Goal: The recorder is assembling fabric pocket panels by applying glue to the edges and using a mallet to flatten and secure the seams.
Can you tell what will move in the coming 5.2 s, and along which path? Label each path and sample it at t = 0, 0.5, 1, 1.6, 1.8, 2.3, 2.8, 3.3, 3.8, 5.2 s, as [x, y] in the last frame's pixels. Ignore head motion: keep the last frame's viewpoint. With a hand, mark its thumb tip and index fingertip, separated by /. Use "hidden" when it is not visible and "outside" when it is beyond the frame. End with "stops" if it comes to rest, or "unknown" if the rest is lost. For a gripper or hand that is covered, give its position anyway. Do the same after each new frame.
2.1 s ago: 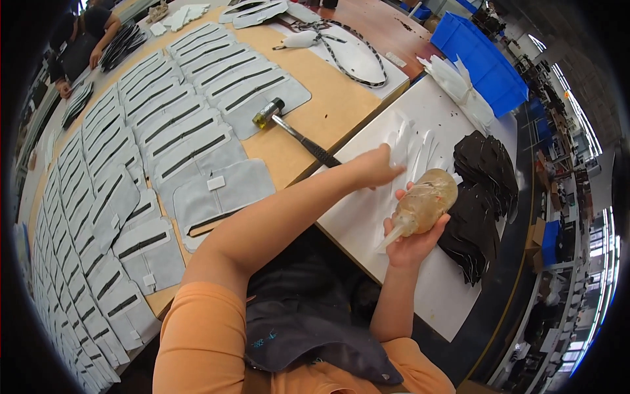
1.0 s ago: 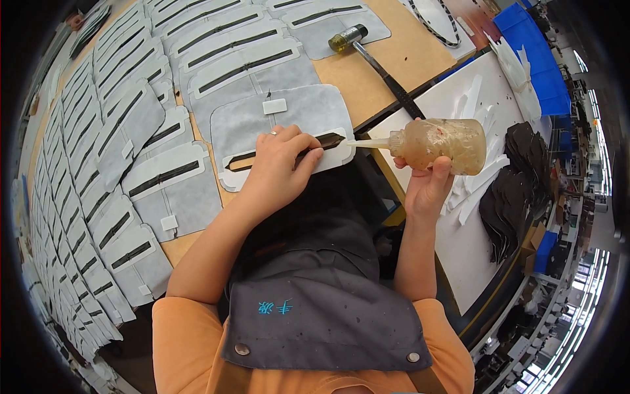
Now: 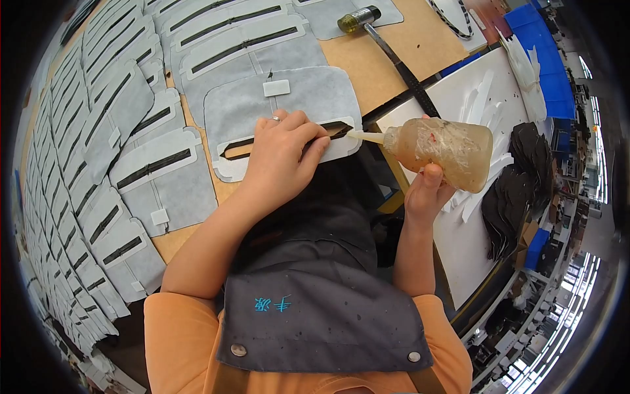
translucent glue squeeze bottle: [438, 151] [437, 148] [444, 117] [432, 118] [432, 114] [486, 114] [480, 112] [450, 104] [395, 63] [368, 92]
grey slotted fabric pocket panel: [283, 120] [283, 121] [283, 121] [284, 122] [284, 120] [284, 116] [285, 101] [241, 130] [242, 131] hidden
right hand: [429, 165]/[452, 126] [428, 166]/[452, 124] [447, 128]/[442, 102] [411, 136]/[438, 105] [408, 132]/[443, 98] [509, 121]/[464, 94] [504, 116]/[455, 88] [481, 105]/[441, 81] [401, 67]/[387, 49] [342, 133]/[375, 60]

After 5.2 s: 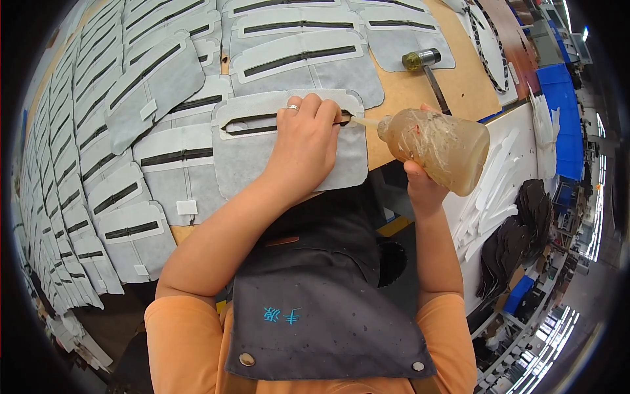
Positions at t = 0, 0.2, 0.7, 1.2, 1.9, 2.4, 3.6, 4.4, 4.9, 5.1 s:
translucent glue squeeze bottle: [433, 146] [431, 140] [440, 111] [434, 116] [485, 197] [473, 219] stops
mallet with yellow and black head: [436, 91] [436, 91] [436, 91] [436, 91] [436, 91] [436, 91] [436, 91] [438, 66] [451, 89] [456, 93]
grey slotted fabric pocket panel: hidden [289, 144] [291, 143] [292, 141] [291, 141] [356, 157] outside outside stops
right hand: [395, 170]/[431, 107] [420, 161]/[436, 111] [439, 117]/[438, 91] [412, 130]/[436, 101] [504, 192]/[492, 178] [411, 204]/[439, 150] outside [397, 81]/[395, 57] [447, 102]/[453, 92] [441, 104]/[448, 90]

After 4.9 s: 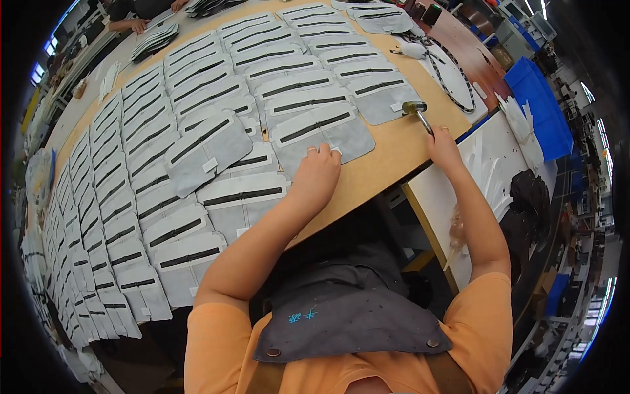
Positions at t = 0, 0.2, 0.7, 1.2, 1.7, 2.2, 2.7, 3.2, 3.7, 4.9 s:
mallet with yellow and black head: [427, 126] [427, 128] [434, 142] stops
grey slotted fabric pocket panel: [322, 139] [322, 141] [342, 190] [340, 193] [342, 191] [342, 193] [348, 191] stops
left hand: [322, 174]/[327, 161] [318, 168]/[326, 158] [360, 213]/[359, 204] [367, 191]/[370, 171] [366, 190]/[373, 169] [363, 178]/[369, 158] [304, 183]/[306, 162] [306, 177]/[311, 166] [302, 177]/[306, 167] [352, 195]/[358, 179]
right hand: [426, 137]/[429, 128] [418, 139]/[421, 127] [374, 153]/[368, 154] [376, 165]/[369, 150] [391, 187]/[385, 174] [387, 188]/[383, 172] [332, 203]/[321, 188] [330, 202]/[315, 191] [330, 203]/[310, 190] [348, 140]/[345, 127]

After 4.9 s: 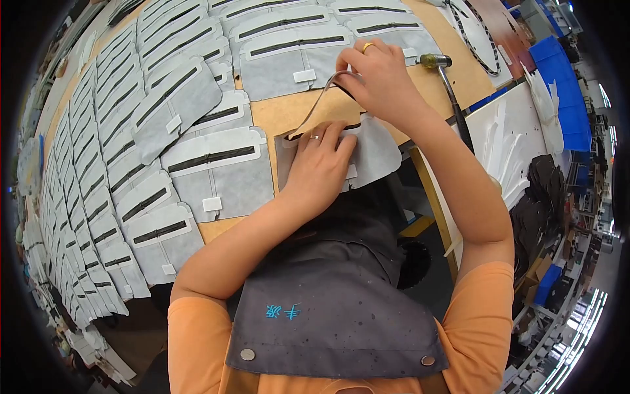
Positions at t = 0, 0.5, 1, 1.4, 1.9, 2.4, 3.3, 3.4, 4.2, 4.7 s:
mallet with yellow and black head: [452, 97] [452, 97] [452, 97] [452, 97] [452, 97] [452, 97] [452, 97] [452, 97] [452, 97] [453, 77]
grey slotted fabric pocket panel: [340, 148] [334, 154] [332, 154] [331, 154] [329, 154] [326, 154] [335, 154] [335, 154] [328, 154] [330, 155]
left hand: [345, 154]/[354, 135] [351, 127]/[357, 117] [342, 136]/[355, 119] [326, 147]/[339, 134] [310, 154]/[315, 142] [308, 159]/[321, 145] [303, 156]/[310, 141] [302, 158]/[307, 144] [274, 183]/[278, 174] [316, 182]/[323, 165]
right hand: [342, 86]/[339, 70] [382, 124]/[375, 111] [371, 136]/[363, 119] [377, 134]/[360, 122] [342, 142]/[331, 133] [346, 154]/[333, 143] [333, 155]/[319, 139] [332, 153]/[318, 139] [338, 157]/[316, 149] [452, 87]/[453, 73]

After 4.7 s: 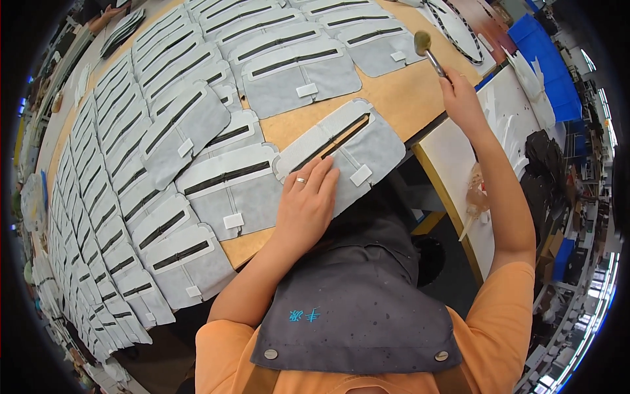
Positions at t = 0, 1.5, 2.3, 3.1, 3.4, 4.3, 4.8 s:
mallet with yellow and black head: [441, 72] [408, 52] stops
grey slotted fabric pocket panel: [340, 161] [321, 125] [325, 125] [332, 123] stops
left hand: [330, 188]/[334, 172] [361, 182]/[358, 186] [350, 143]/[364, 136] [346, 149]/[360, 136] [344, 152]/[359, 141] [329, 161]/[335, 151] [322, 172]/[337, 155]
right hand: [441, 81]/[440, 68] [395, 102]/[391, 93] [384, 133]/[376, 126] [378, 142]/[370, 128] [385, 141]/[378, 130] [354, 154]/[350, 151] [357, 161]/[345, 153]

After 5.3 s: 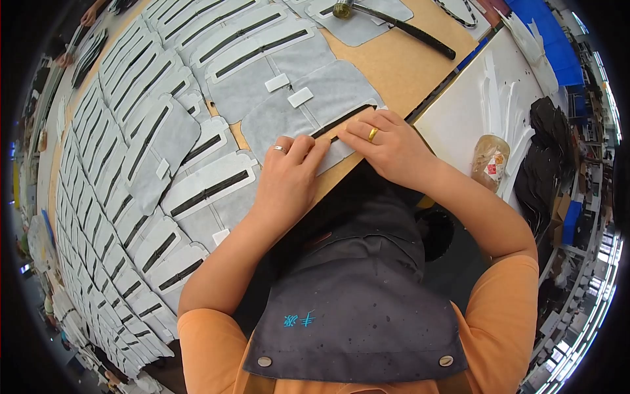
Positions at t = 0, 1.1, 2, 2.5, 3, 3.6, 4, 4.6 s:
mallet with yellow and black head: [393, 22] [393, 22] [389, 31] [402, 154] [369, 162] [439, 134] [399, 152] [412, 138]
left hand: [307, 166]/[326, 142] [281, 188]/[285, 177] [330, 176]/[339, 159] [332, 175]/[336, 163] [334, 183]/[344, 164] [330, 177]/[330, 173] [331, 177]/[327, 175] [329, 176]/[322, 177]
right hand: [365, 144]/[348, 132] [333, 163]/[311, 162] [414, 56]/[406, 43] [427, 196]/[416, 163] [406, 193]/[384, 159] [418, 189]/[419, 141] [403, 198]/[390, 158] [420, 193]/[421, 149]

